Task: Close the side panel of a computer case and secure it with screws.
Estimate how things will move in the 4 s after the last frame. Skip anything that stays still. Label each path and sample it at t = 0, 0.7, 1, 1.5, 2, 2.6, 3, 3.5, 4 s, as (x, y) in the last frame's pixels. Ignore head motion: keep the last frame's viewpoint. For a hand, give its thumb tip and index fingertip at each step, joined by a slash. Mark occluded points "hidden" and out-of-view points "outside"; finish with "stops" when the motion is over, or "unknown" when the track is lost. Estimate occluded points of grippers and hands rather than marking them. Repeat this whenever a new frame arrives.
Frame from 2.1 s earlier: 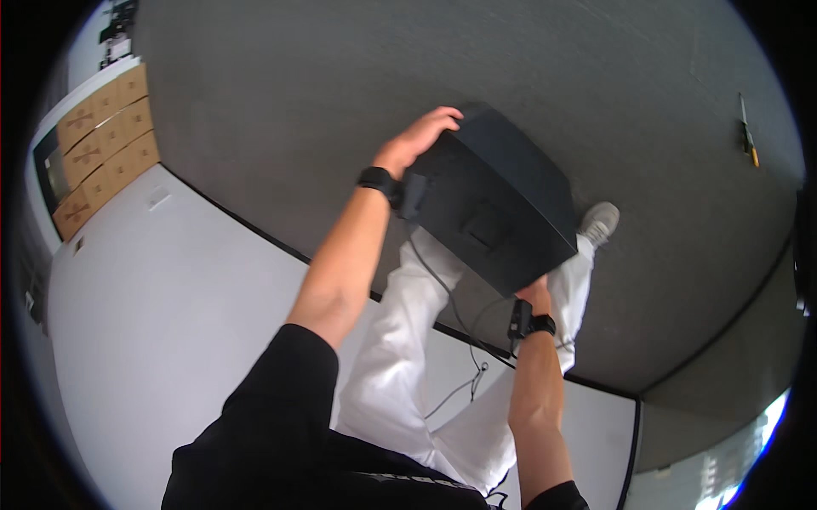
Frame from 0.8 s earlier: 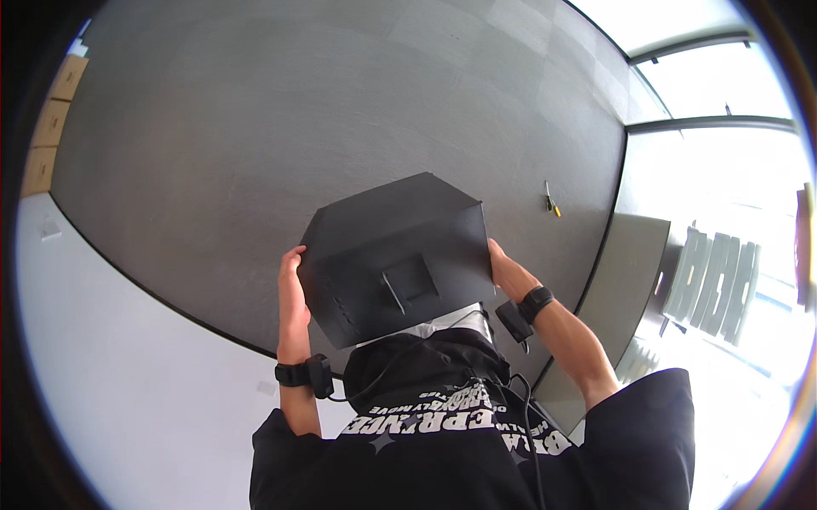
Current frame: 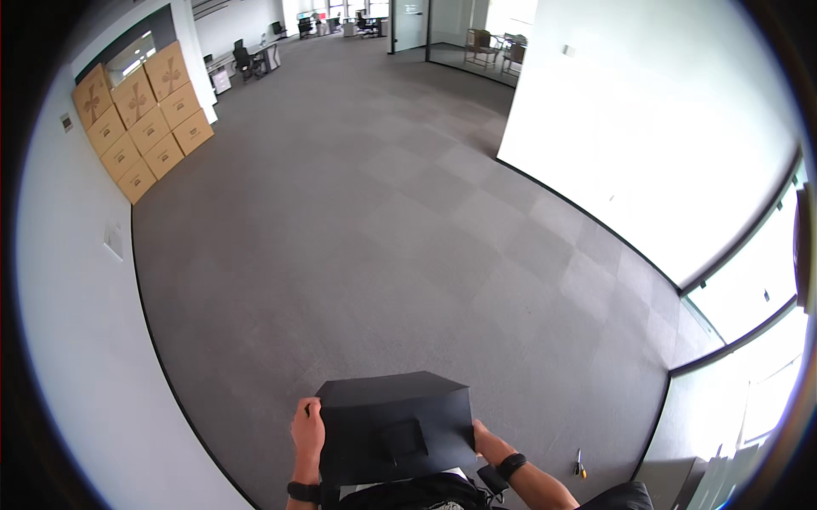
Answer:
black computer case: (396, 426) (471, 285) (468, 277) (465, 258) (457, 283) (438, 290) (426, 308) (335, 185) (290, 105)
small black drive bracket: (403, 440) (493, 309) (496, 299) (500, 283) (522, 294) hidden hidden hidden hidden
left hand: (312, 398)/(314, 397) (375, 190)/(371, 207) (396, 201)/(387, 219) (377, 205)/(371, 221) (357, 252)/(348, 260) (328, 245)/(321, 260) (308, 290)/(302, 299) (261, 150)/(258, 166) (245, 81)/(242, 91)
right hand: (460, 410)/(447, 421) (513, 274)/(495, 290) (530, 275)/(514, 289) (524, 240)/(508, 254) (511, 249)/(497, 266) (495, 240)/(481, 260) (488, 256)/(478, 276) (406, 174)/(404, 190) (336, 108)/(334, 119)

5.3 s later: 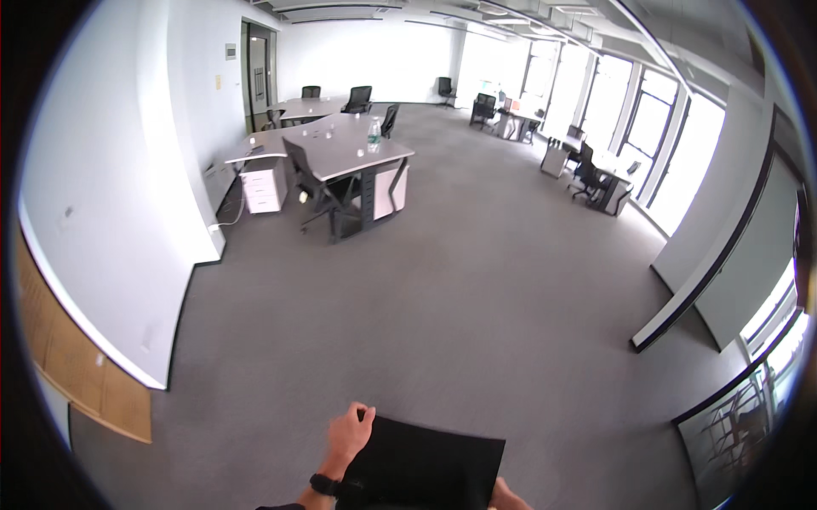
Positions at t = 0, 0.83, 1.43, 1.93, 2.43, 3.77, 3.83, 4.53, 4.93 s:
black computer case: (424, 467) (466, 249) (455, 182) (450, 166) (453, 138) (445, 105) (445, 104) (439, 98) (438, 94)
left hand: (368, 403)/(360, 405) (432, 218)/(425, 224) (432, 165)/(428, 170) (432, 138)/(430, 141) (439, 119)/(437, 122) (433, 95)/(432, 97) (433, 94)/(431, 97) (430, 89)/(428, 91) (430, 86)/(429, 88)

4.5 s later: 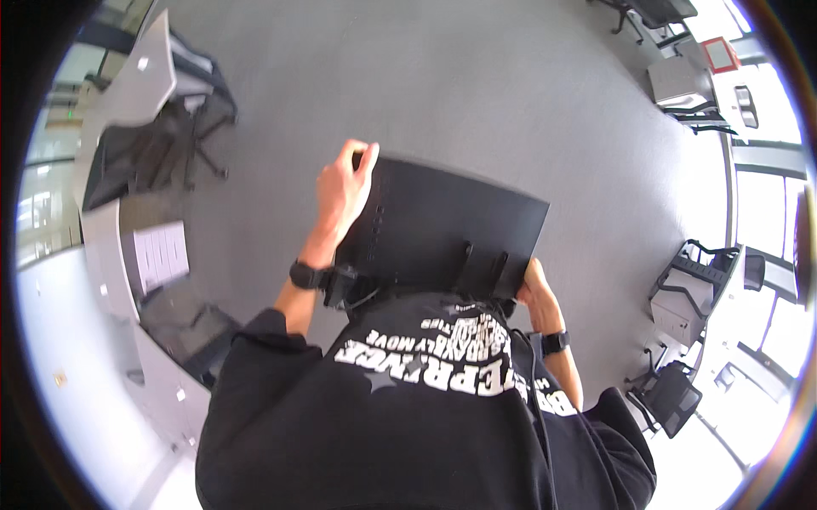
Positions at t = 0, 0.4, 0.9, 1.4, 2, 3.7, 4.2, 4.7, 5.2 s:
black computer case: (442, 232) (479, 65) outside outside outside hidden hidden hidden hidden
small black drive bracket: (483, 269) (519, 101) outside outside outside hidden hidden hidden hidden
left hand: (373, 140)/(363, 146) outside outside outside outside unknown
right hand: (515, 248)/(497, 249) (542, 120)/(524, 120) (556, 18)/(545, 14) outside outside outside unknown

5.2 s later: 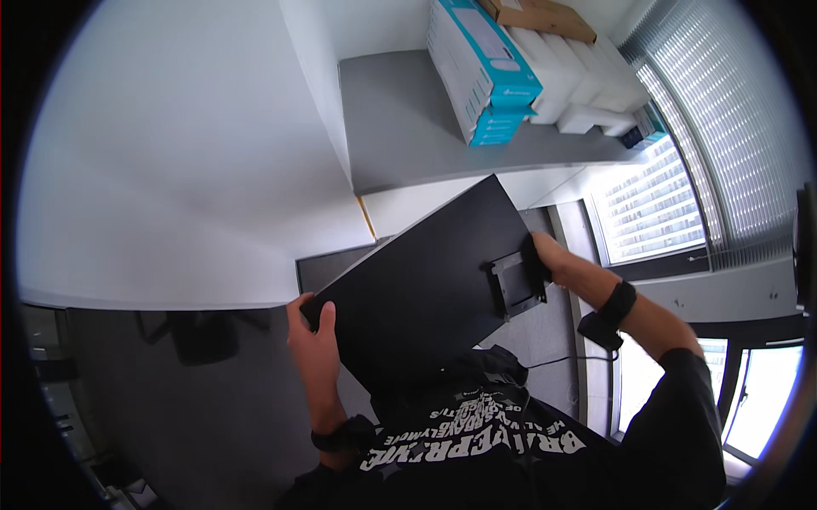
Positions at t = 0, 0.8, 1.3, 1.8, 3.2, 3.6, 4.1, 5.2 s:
black computer case: (421, 288) (410, 150) (399, 133) (389, 114) (402, 95) (404, 85) (403, 99) (402, 80)
small black drive bracket: (517, 283) (489, 110) (466, 86) (450, 52) (437, 26) (438, 18) (436, 23) (421, 5)
left hand: (326, 298)/(310, 292) (323, 215)/(304, 219) (327, 212)/(311, 224) (342, 190)/(320, 205) (381, 151)/(351, 166) (381, 157)/(348, 161) (376, 179)/(347, 181) (393, 149)/(357, 142)
right hand: (524, 231)/(507, 247) (462, 77)/(461, 101) (431, 57)/(438, 82) (409, 30)/(414, 52) (414, 6)/(412, 16) (448, 16)/outside (463, 150)/(471, 83) (451, 111)/(460, 60)

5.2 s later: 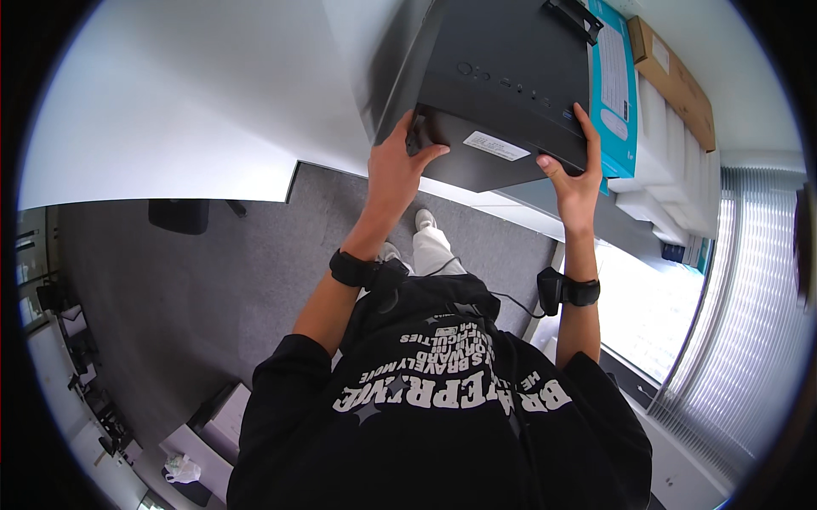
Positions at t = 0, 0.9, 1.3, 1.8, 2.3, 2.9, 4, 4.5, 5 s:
black computer case: (500, 84) (504, 60) (504, 42) (507, 38) (500, 34) (501, 38) (499, 35) (501, 25) (493, 5)
small black drive bracket: (573, 19) (583, 3) outside outside outside outside (499, 8) outside outside
left hand: (448, 147)/(416, 115) (451, 103)/(432, 84) (452, 109)/(428, 80) (444, 109)/(420, 81) (453, 98)/(421, 72) (450, 100)/(416, 69) (438, 63)/(412, 68) (441, 49)/(414, 54) (442, 19)/(418, 23)
right hand: (530, 154)/(574, 106) (537, 107)/(573, 71) (531, 112)/(571, 73) (554, 128)/(573, 73) (563, 22)/outside outside outside/(540, 2) outside outside

